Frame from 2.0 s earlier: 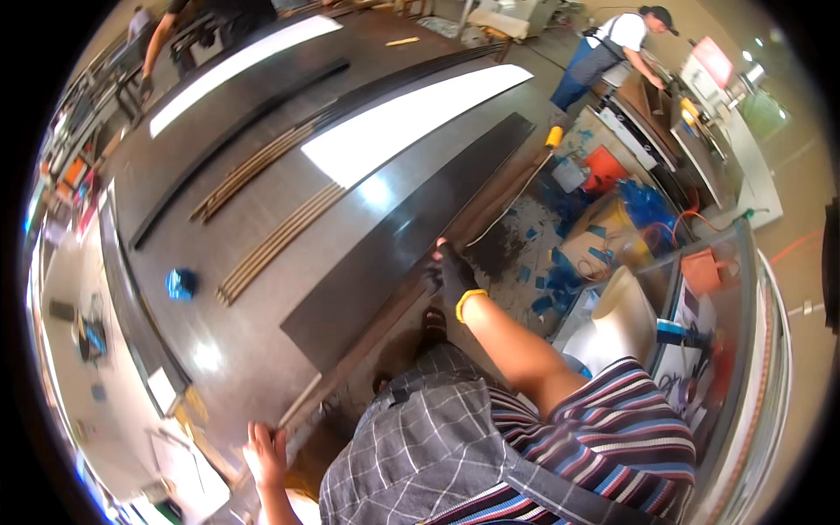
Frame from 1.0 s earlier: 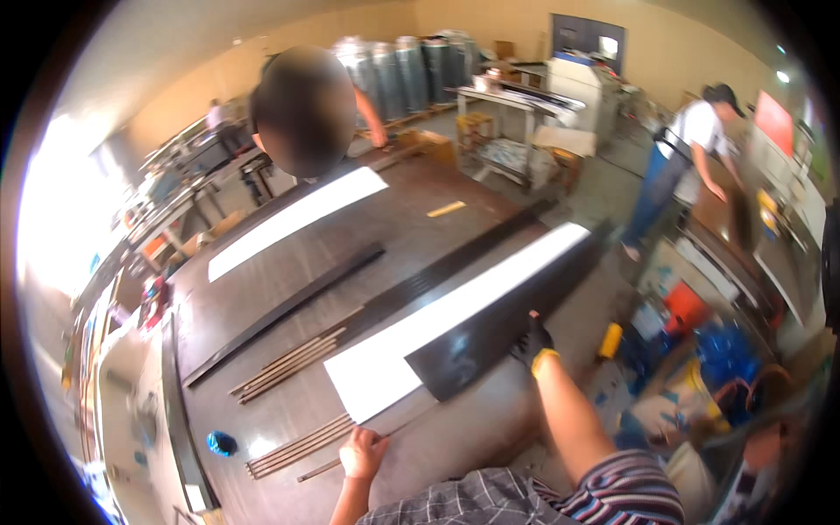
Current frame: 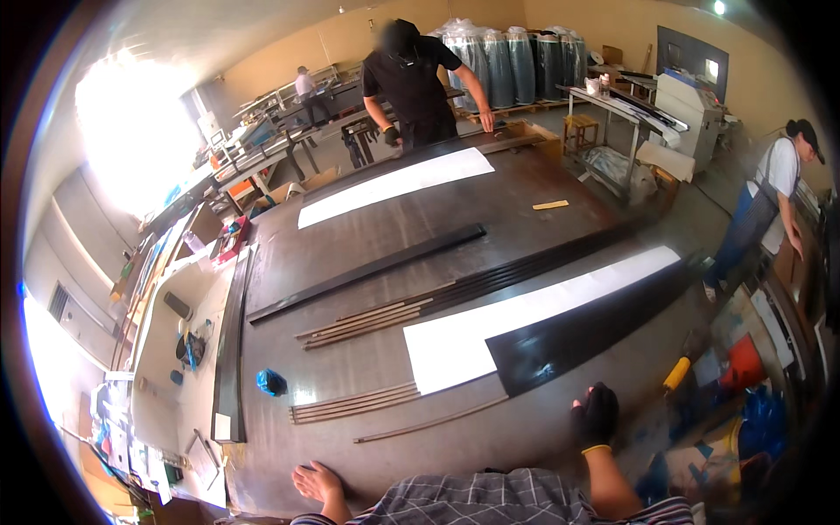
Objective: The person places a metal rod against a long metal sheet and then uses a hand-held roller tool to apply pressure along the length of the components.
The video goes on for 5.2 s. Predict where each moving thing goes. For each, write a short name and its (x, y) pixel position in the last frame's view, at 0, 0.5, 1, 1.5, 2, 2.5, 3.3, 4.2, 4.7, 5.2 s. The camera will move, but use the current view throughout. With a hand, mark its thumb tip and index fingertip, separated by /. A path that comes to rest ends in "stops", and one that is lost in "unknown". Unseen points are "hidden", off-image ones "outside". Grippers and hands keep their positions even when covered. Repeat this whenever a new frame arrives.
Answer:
left hand: (314, 465)/(300, 469) (315, 464)/(300, 468) (314, 464)/(299, 468) (312, 463)/(298, 468) (312, 461)/(297, 467) (311, 461)/(296, 468) (310, 461)/(298, 469) (298, 442)/(287, 444) (394, 393)/(384, 376) (436, 384)/(410, 366)
right hand: (579, 404)/(594, 391) (579, 406)/(593, 393) (579, 404)/(593, 393) (579, 404)/(593, 392) (579, 404)/(592, 394) (578, 404)/(591, 395) (578, 404)/(592, 394) (500, 368)/(513, 342) (407, 380)/(419, 360) (611, 300)/(626, 281)

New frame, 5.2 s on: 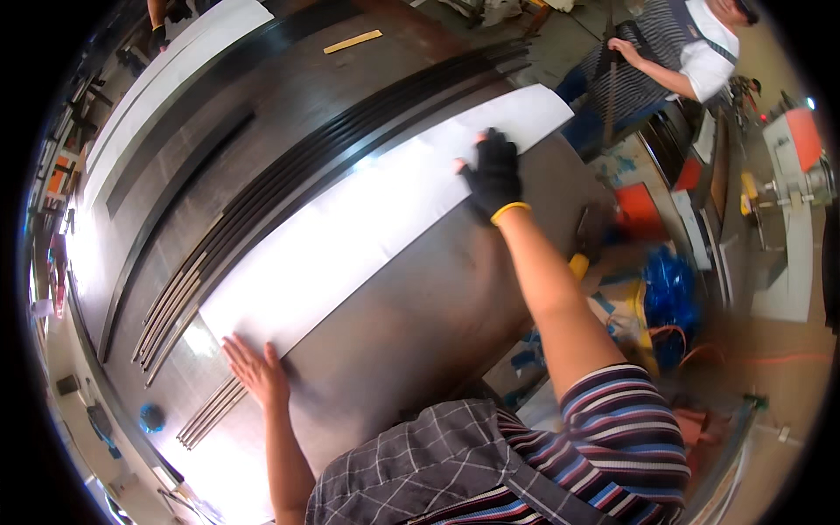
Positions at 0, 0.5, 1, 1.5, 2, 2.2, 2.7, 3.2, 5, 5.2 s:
metal rod with attached black sheet: hidden hidden hidden hidden (391, 232) (396, 243) (385, 304) (368, 342) (387, 311) (327, 340)
bunch of rods with white-backed sheets: (341, 239) (351, 261) (354, 314) (298, 345) stops
long white backing paper: (381, 214) (387, 232) (387, 280) (349, 299) (335, 301) (374, 253) (352, 363) (346, 377) (354, 332) (403, 253)
left hand: (267, 344)/(231, 335) (261, 376)/(238, 385) (288, 424)/(262, 432) (227, 481)/(226, 486) (218, 465)/(220, 463) (200, 485)/(199, 483) (229, 508)/(227, 505) (261, 509)/(254, 508) (270, 492)/(261, 495) (262, 497)/(254, 500)
right hand: (460, 163)/(482, 135) (561, 109)/(567, 110) (552, 122)/(567, 117) (378, 337)/(368, 301) (295, 434)/(298, 411) (347, 370)/(336, 369) (329, 432)/(339, 444) (383, 393)/(401, 365) (270, 475)/(273, 469) (366, 372)/(369, 366)

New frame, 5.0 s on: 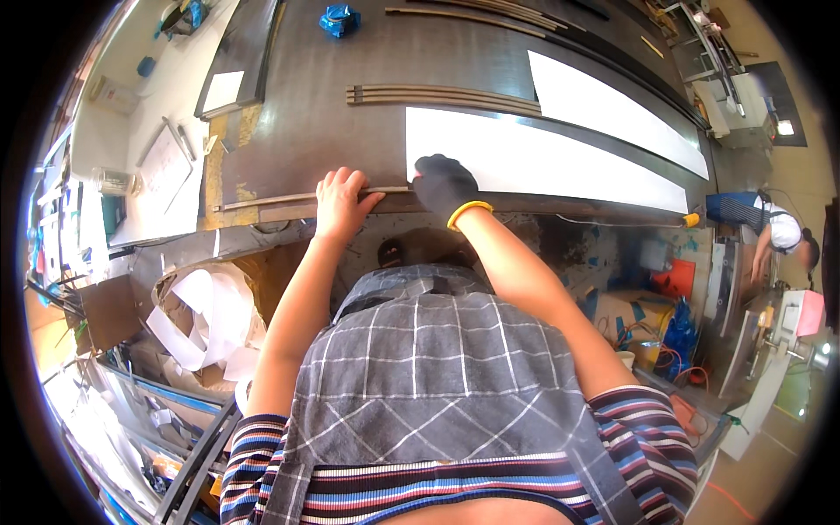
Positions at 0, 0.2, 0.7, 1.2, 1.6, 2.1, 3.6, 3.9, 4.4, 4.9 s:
metal rod with attached black sheet: (538, 181) (467, 164) (492, 177) (492, 177) (492, 177) (492, 177) (510, 171) (496, 171) (502, 162) (500, 175)
long white backing paper: (545, 160) (559, 163) (583, 184) (724, 219) (564, 97) (643, 167) hidden hidden hidden hidden
yellow-handled corded pressing tool: (693, 219) (693, 219) (693, 219) (693, 219) (693, 219) (674, 236) (644, 226) (677, 222) (434, 205) (666, 222)
left hand: (378, 196)/(362, 190) (357, 195)/(342, 189) (495, 177)/(493, 161) (600, 166)/(589, 166) (635, 134)/(627, 122) (157, 315)/(150, 331) (292, 205)/(283, 200) (259, 216)/(251, 211) (279, 198)/(271, 192) (274, 207)/(265, 199)
right hand: (421, 172)/(425, 172) (576, 173)/(571, 175) (558, 207)/(585, 194) (764, 264)/(759, 246) (663, 205)/(651, 210) (668, 228)/(665, 232) (634, 235)/(636, 235) (678, 225)/(670, 227) (409, 227)/(413, 211) (658, 227)/(656, 232)

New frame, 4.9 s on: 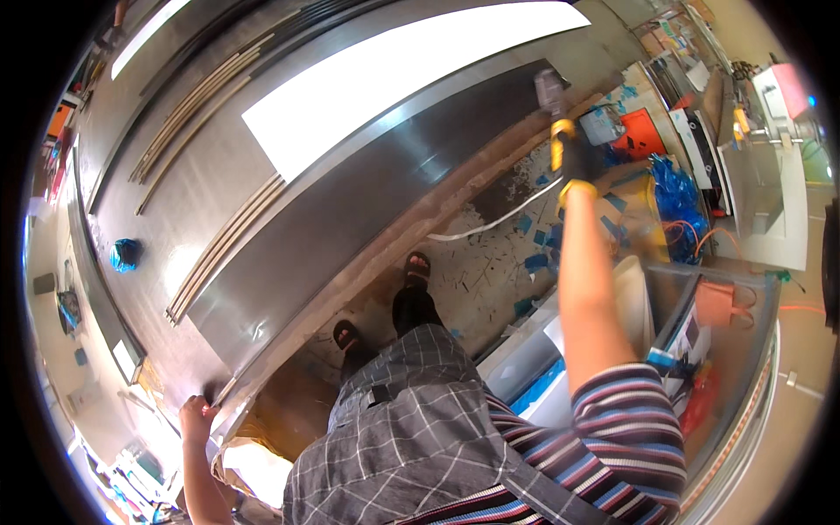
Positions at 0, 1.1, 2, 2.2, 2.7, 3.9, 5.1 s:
metal rod with attached black sheet: (374, 194) (374, 194) (362, 187) (375, 187) (380, 183) (366, 201) (472, 66)
yellow-handled corded pressing tool: (559, 121) (570, 119) (447, 221) (568, 110) (593, 90) stops
left hand: (215, 410)/(206, 410) (214, 411)/(203, 409) (219, 412)/(203, 411) (216, 413)/(201, 412) (209, 419)/(203, 422) (209, 416)/(200, 421) (331, 192)/(318, 188)
right hand: (557, 129)/(562, 133) (565, 124)/(569, 130) (440, 237)/(447, 219) (560, 118)/(561, 128) (531, 79)/(549, 68) (350, 243)/(336, 268) (477, 133)/(491, 116)

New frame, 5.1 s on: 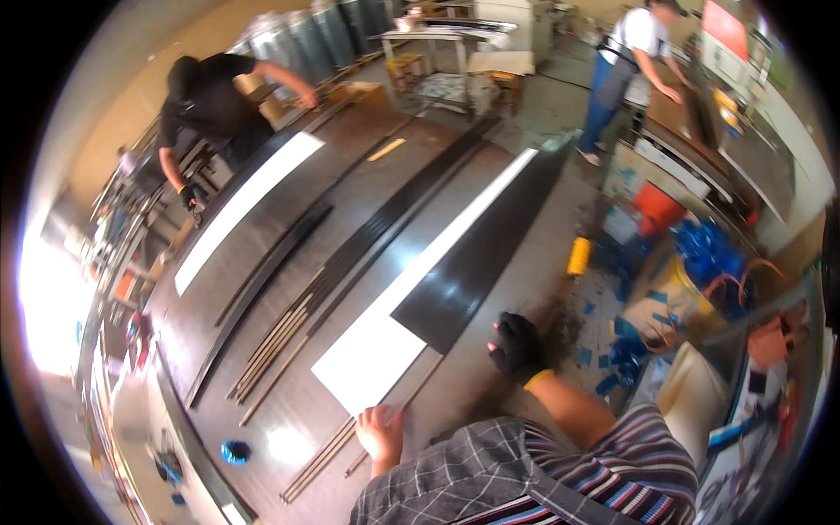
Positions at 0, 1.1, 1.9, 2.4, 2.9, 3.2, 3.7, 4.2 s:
left hand: (397, 413)/(385, 412) (306, 483)/(300, 493) (309, 522)/outside stops

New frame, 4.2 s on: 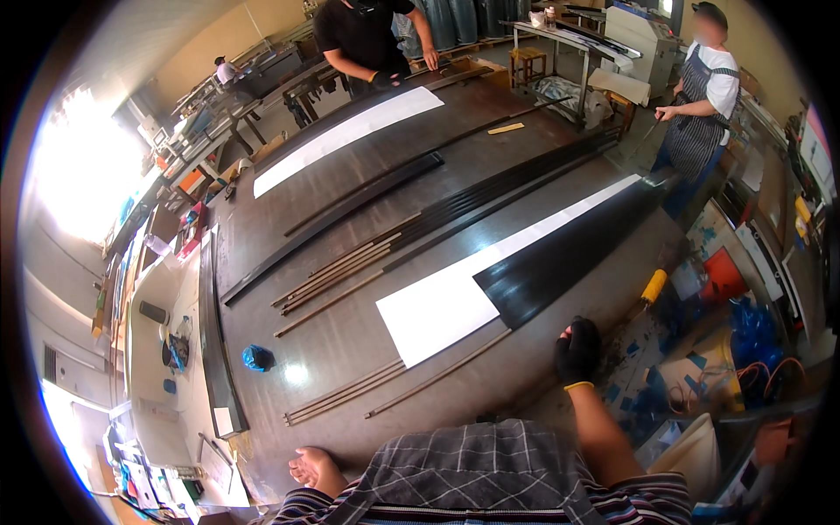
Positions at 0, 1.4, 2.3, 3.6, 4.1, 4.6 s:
metal rod with white-backed sheet: hidden (489, 301) (490, 299) (456, 377) (469, 379) (467, 388)
left hand: (297, 450)/(293, 465) (291, 431)/(283, 432) (279, 416)/(279, 417) (255, 480)/(250, 479) (298, 489)/(289, 486) (311, 474)/(303, 470)
right hand: (568, 336)/(574, 329) (454, 309)/(469, 280) (490, 336)/(487, 339) (429, 429)/(438, 424) (551, 335)/(570, 309) (552, 352)/(560, 318)

